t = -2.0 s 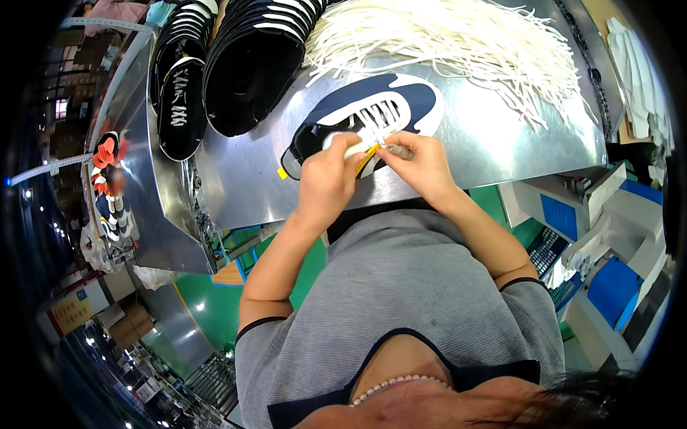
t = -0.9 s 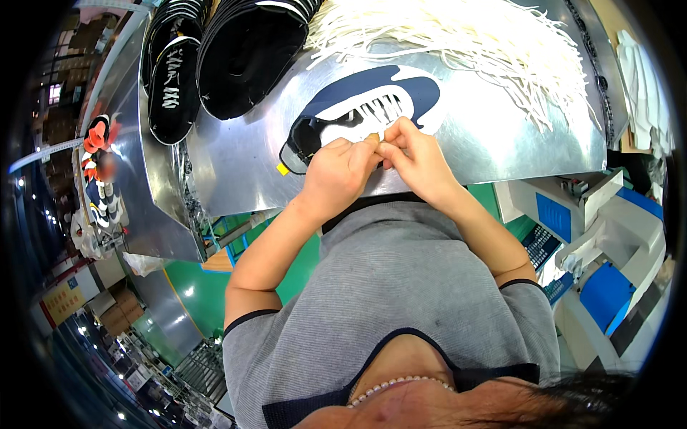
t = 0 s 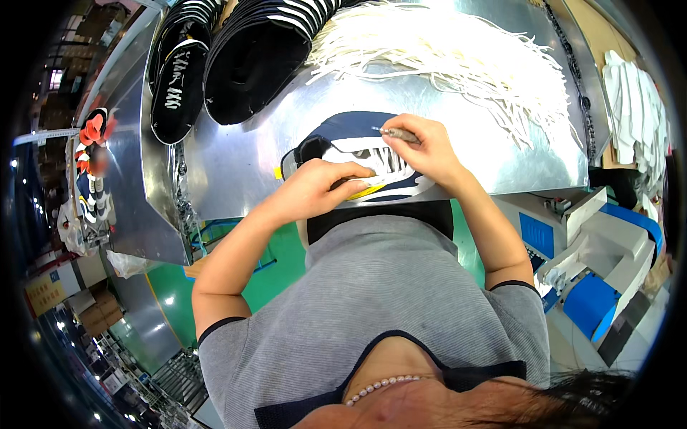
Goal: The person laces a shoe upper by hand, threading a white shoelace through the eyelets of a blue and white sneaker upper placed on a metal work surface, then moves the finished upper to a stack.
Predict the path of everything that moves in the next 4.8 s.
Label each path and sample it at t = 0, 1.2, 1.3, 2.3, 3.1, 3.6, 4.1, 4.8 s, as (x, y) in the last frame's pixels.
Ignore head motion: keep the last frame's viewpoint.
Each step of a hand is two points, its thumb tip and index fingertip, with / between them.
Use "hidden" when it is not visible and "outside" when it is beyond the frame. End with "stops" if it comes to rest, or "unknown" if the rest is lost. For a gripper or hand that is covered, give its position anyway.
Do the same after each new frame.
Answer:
blue and white sneaker upper: (356, 153) (160, 166) (170, 129) (180, 56) (182, 48) stops
blue and white sneaker upper: (254, 70) (254, 70) (254, 70) (254, 70) (327, 113) (343, 108) (332, 141) (333, 134)
blue and white sneaker upper: hidden hidden hidden hidden (262, 98) (260, 96) (236, 66) (232, 81)
white shoelace: hidden hidden hidden hidden (478, 27) (433, 206) (386, 176) (381, 151)
small metal lacing hook tool: (399, 134) (376, 98) (382, 104) (386, 131) hidden hidden hidden (399, 125)
left hand: (363, 185)/(369, 174) (197, 122)/(192, 121) (210, 87)/(192, 90) (222, 25)/(204, 20) (356, 179)/(364, 146) (213, 93)/(202, 82) (203, 84)/(193, 60) (356, 113)/(372, 128)
right hand: (387, 139)/(388, 130) (357, 104)/(359, 105) (365, 108)/(367, 108) (373, 134)/(369, 123) unknown

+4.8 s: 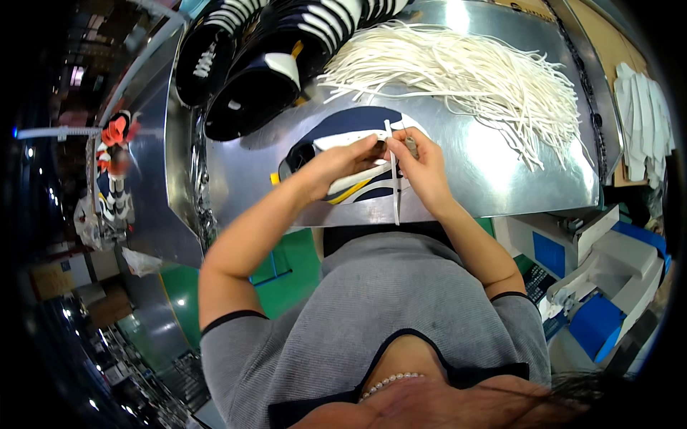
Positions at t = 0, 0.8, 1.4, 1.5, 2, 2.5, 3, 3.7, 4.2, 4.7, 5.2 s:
blue and white sneaker upper: (349, 153) (351, 154) (333, 187) (335, 193) (344, 154) (343, 146) (262, 93) (351, 157) (348, 156) (354, 157) (356, 158)
white shoelace: (394, 172) (392, 190) (383, 190) (379, 192) (370, 186) (377, 167) (368, 129) (421, 126) (382, 142) (389, 146) (383, 148)
small metal lacing hook tool: (411, 146) (402, 168) (417, 152) (419, 150) (431, 136) (443, 114) (438, 244) (482, 89) (396, 137) (400, 176) (387, 167)
left hand: (371, 134)/(386, 148) (369, 158)/(377, 155) (373, 174)/(374, 156) (366, 180)/(371, 164) (351, 156)/(350, 147) (348, 169)/(343, 155) (265, 102)/(263, 82) (357, 165)/(354, 158) (377, 163)/(367, 161) (377, 157)/(365, 161) (369, 177)/(381, 160)
right hand: (390, 141)/(387, 144) (378, 173)/(381, 173) (392, 170)/(396, 160) (381, 166)/(388, 154) (398, 151)/(404, 132) (416, 117)/(423, 109) (431, 252)/(436, 246) (450, 84)/(438, 73) (376, 140)/(378, 128) (392, 178)/(398, 173) (389, 171)/(393, 155)

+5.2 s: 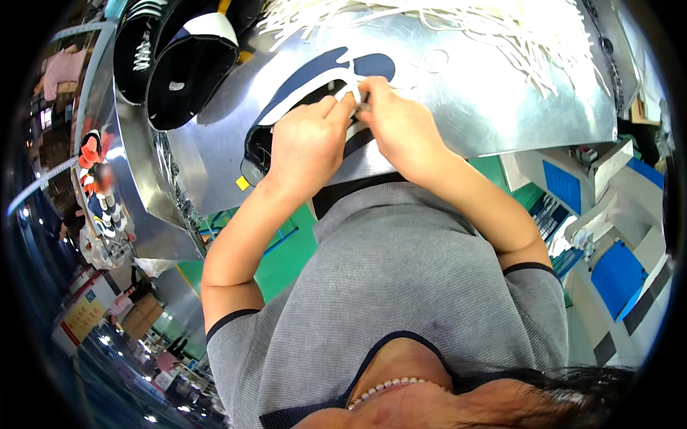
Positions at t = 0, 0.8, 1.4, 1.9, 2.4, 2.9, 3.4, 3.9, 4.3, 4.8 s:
blue and white sneaker upper: (320, 105) (309, 104) (319, 113) (321, 98) (321, 75) (318, 92) (316, 90) (312, 89) (325, 108) (319, 107)
white shoelace: (352, 86) (365, 145) (360, 148) (244, 132) (335, 77) (360, 92) (360, 114) (366, 116) (377, 135) (368, 131)
small metal lacing hook tool: (363, 108) (410, 58) (406, 80) (436, 63) (444, 65) (376, 57) (368, 84) (380, 80) (364, 72) (344, 64)
left hand: (341, 124)/(351, 101) (353, 115)/(358, 119) (334, 108)/(339, 106) (131, 206)/(132, 208) (311, 82)/(313, 73) (315, 52)/(338, 79) (336, 83)/(337, 75) (343, 84)/(341, 82) (348, 120)/(350, 126) (340, 99)/(331, 85)
right hand: (365, 112)/(367, 93) (376, 76)/(388, 55) (377, 90)/(394, 85) (400, 71)/(414, 57) (402, 71)/(391, 52) (352, 69)/(354, 49) (352, 98)/(358, 59) (367, 82)/(377, 77) (361, 97)/(365, 82) (347, 71)/(344, 56)

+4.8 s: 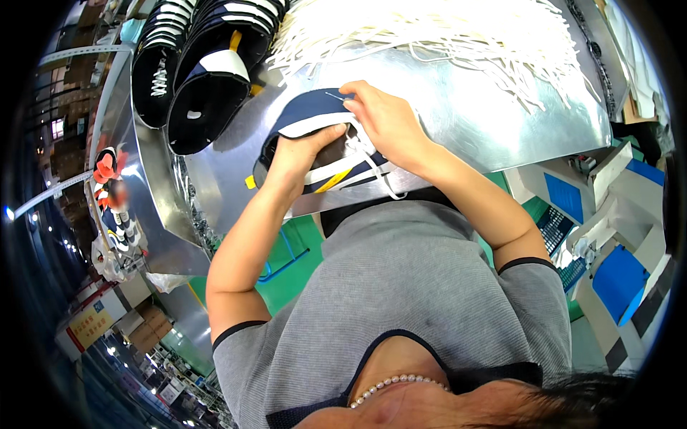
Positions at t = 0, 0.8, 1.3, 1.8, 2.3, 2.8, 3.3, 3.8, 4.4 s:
blue and white sneaker upper: (325, 137) (327, 140) (329, 135) (326, 139) (322, 145) (332, 156) (335, 152) (343, 140) (338, 136)
white shoelace: (368, 159) (364, 156) (345, 140) (335, 133) (368, 172) (360, 162) (369, 164) (367, 151) (364, 136)
small metal lacing hook tool: (346, 99) (366, 92) (365, 160) (358, 154) (353, 147) (354, 119) (375, 132) (395, 122) (416, 112)
left hand: (343, 130)/(336, 117) (344, 170)/(334, 168) (341, 161)/(322, 152) (350, 167)/(344, 160) (346, 182)/(341, 180) (356, 181)/(321, 135) (340, 151)/(316, 133) (338, 160)/(326, 131) (321, 148)/(311, 122)
right hand: (348, 105)/(345, 91) (362, 98)/(360, 82) (361, 166)/(359, 145) (351, 158)/(357, 141) (352, 156)/(352, 149) (335, 134)/(333, 124) (355, 140)/(359, 127) (349, 150)/(347, 132) (394, 118)/(403, 111)

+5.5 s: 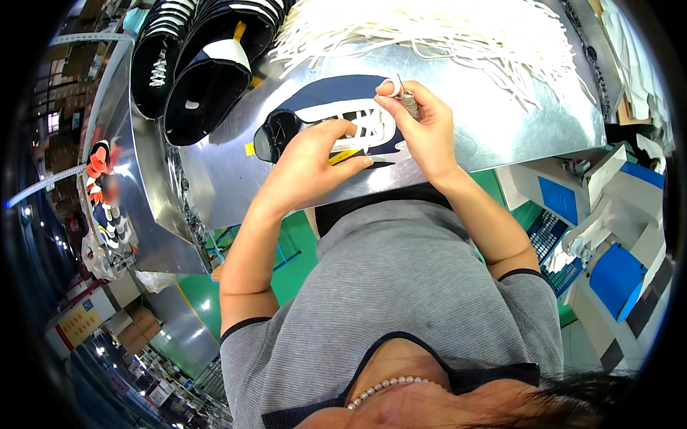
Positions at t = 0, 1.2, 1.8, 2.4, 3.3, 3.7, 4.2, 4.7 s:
blue and white sneaker upper: (338, 121) (348, 126) (332, 116) (329, 128) (342, 129) (350, 127) stops
white shoelace: (368, 123) (367, 119) (357, 129) (367, 147) (377, 149) (387, 135) (380, 138) (372, 137)
small metal lacing hook tool: (409, 103) (404, 159) (464, 128) (370, 118) (378, 127) (409, 86) (405, 106) (380, 94)
left hand: (360, 159)/(351, 134) (372, 152)/(359, 145) (348, 152)/(345, 148) (348, 159)/(352, 148) (359, 157)/(361, 150) (366, 161)/(366, 152) (359, 155)/(344, 115) (346, 118)/(340, 102)
right hand: (380, 100)/(380, 95) (393, 157)/(402, 149) (435, 131)/(436, 116) (357, 135)/(362, 126) (373, 139)/(375, 128) (384, 98)/(376, 83) (378, 115)/(371, 108) (361, 111)/(361, 109)

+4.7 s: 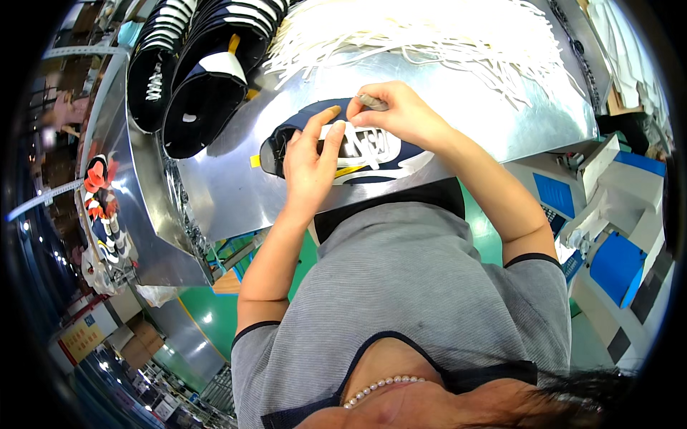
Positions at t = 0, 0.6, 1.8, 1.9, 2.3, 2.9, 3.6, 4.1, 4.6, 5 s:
blue and white sneaker upper: (346, 142) (346, 136) (352, 141) (352, 140) (344, 139) (344, 140) (338, 141) (341, 148) (347, 156) (338, 146)
white shoelace: (367, 145) (369, 137) (360, 133) (359, 131) (324, 115) (355, 133) (352, 145) (366, 146) (371, 146) (366, 133)
small metal lacing hook tool: (372, 102) hidden (379, 156) (382, 151) (382, 143) (419, 122) (370, 164) (417, 124) (384, 98) (392, 72)
left hand: (341, 128)/(334, 112) (353, 153)/(331, 107) (361, 117)/(353, 114) (353, 109)/(350, 111) (267, 73)/(278, 74) (330, 107)/(323, 88) (341, 161)/(334, 152) (338, 166)/(333, 160) (353, 136)/(359, 163) (345, 141)/(352, 147)
right hand: (355, 119)/(355, 117) (399, 145)/(384, 132) (379, 161)/(379, 150) (377, 159)/(380, 148) (364, 160)/(376, 142) (393, 125)/(388, 119) (374, 168)/(372, 159) (392, 134)/(392, 125) (370, 106)/(371, 93) (361, 90)/(361, 70)

